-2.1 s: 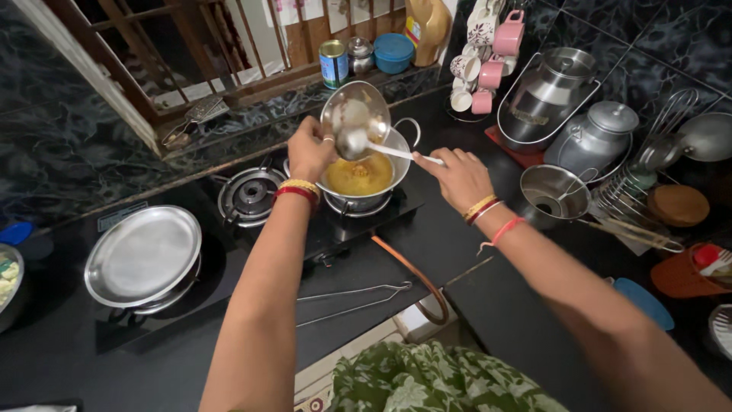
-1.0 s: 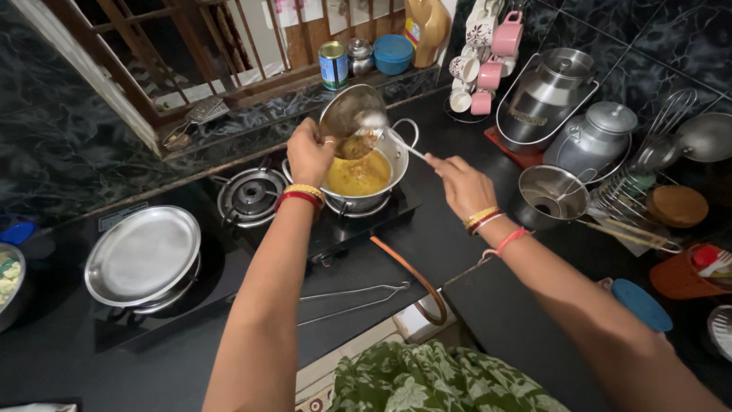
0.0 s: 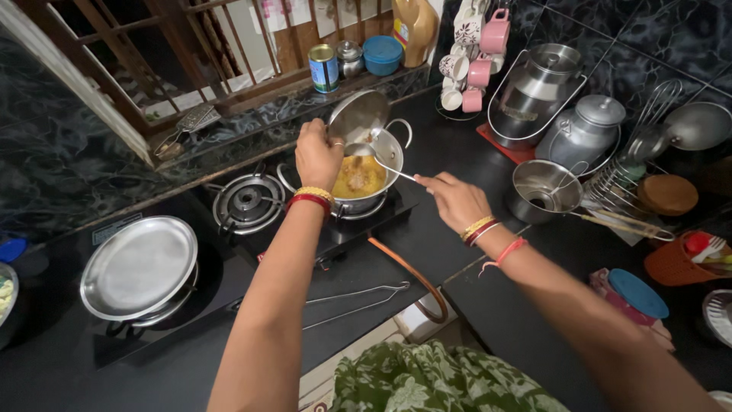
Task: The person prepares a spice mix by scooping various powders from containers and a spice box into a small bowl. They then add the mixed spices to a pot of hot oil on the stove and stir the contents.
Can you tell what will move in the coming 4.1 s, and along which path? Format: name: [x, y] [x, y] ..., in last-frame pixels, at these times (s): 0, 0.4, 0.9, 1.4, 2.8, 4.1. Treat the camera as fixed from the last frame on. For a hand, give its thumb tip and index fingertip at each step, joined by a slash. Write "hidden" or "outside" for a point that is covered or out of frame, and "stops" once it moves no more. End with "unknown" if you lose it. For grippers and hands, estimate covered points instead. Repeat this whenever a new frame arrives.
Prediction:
small steel bowl: [359, 119] [359, 119] [338, 108] [345, 105] [478, 232] [478, 232]
long steel spoon: [395, 171] [399, 165] [413, 154] [440, 150] [489, 170] [376, 164]
left hand: [334, 140]/[325, 135] [335, 138]/[326, 133] [321, 137]/[314, 140] [334, 132]/[332, 136] [445, 236]/[453, 235] [297, 177]/[287, 171]
right hand: [439, 193]/[417, 177] [442, 186]/[423, 172] [452, 178]/[432, 164] [471, 177]/[458, 165] [522, 203]/[515, 187] [400, 170]/[393, 167]

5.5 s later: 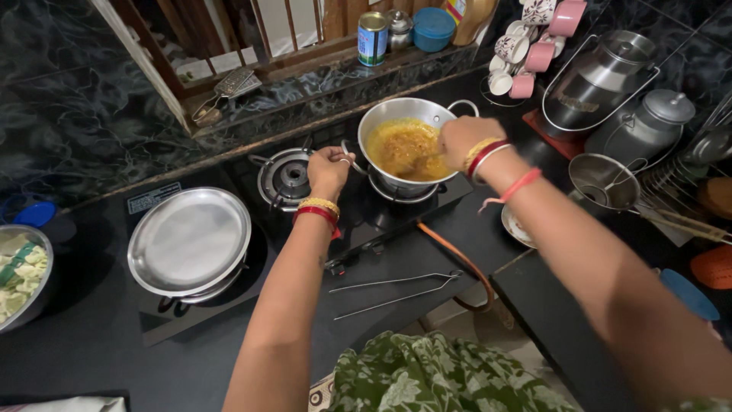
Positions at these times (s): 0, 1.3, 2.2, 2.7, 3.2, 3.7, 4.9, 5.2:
long steel spoon: [430, 156] [449, 157] [444, 146] [421, 117] [454, 158] [457, 134] [450, 157] [443, 159]
right hand: [455, 155]/[454, 150] [482, 143]/[472, 144] [474, 136]/[464, 136] [453, 102]/[456, 102] [482, 139]/[475, 143] [491, 136]/[479, 133] [486, 143]/[471, 141] [482, 143]/[465, 144]

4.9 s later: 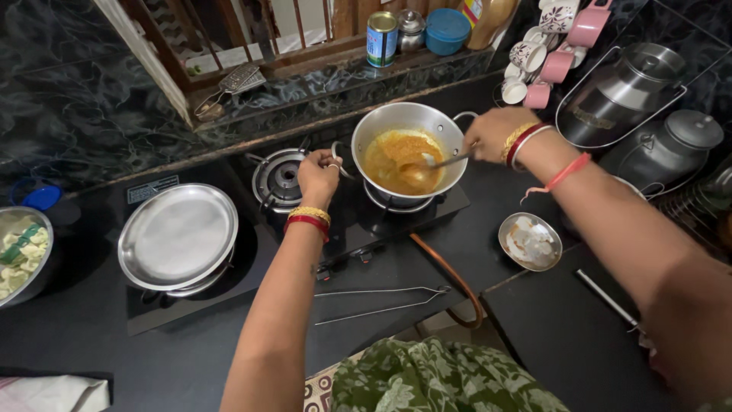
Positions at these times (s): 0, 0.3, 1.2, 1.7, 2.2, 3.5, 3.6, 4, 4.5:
long steel spoon: [443, 164] [435, 165] [440, 155] [423, 161] [434, 162] [434, 152] [446, 149] [436, 165] [488, 180]
left hand: [339, 159]/[333, 155] [339, 159]/[333, 155] [338, 159]/[332, 154] [338, 158]/[334, 154] [340, 158]/[337, 154] [349, 159]/[345, 155] [348, 160]/[343, 155] [353, 172]/[333, 147] [459, 181]/[470, 152]
right hand: [479, 152]/[464, 150] [475, 152]/[458, 152] [471, 158]/[460, 152] [464, 154]/[447, 153] [472, 153]/[456, 152] [466, 165]/[455, 155] [481, 164]/[466, 156] [476, 185]/[456, 176] [494, 191]/[497, 156]

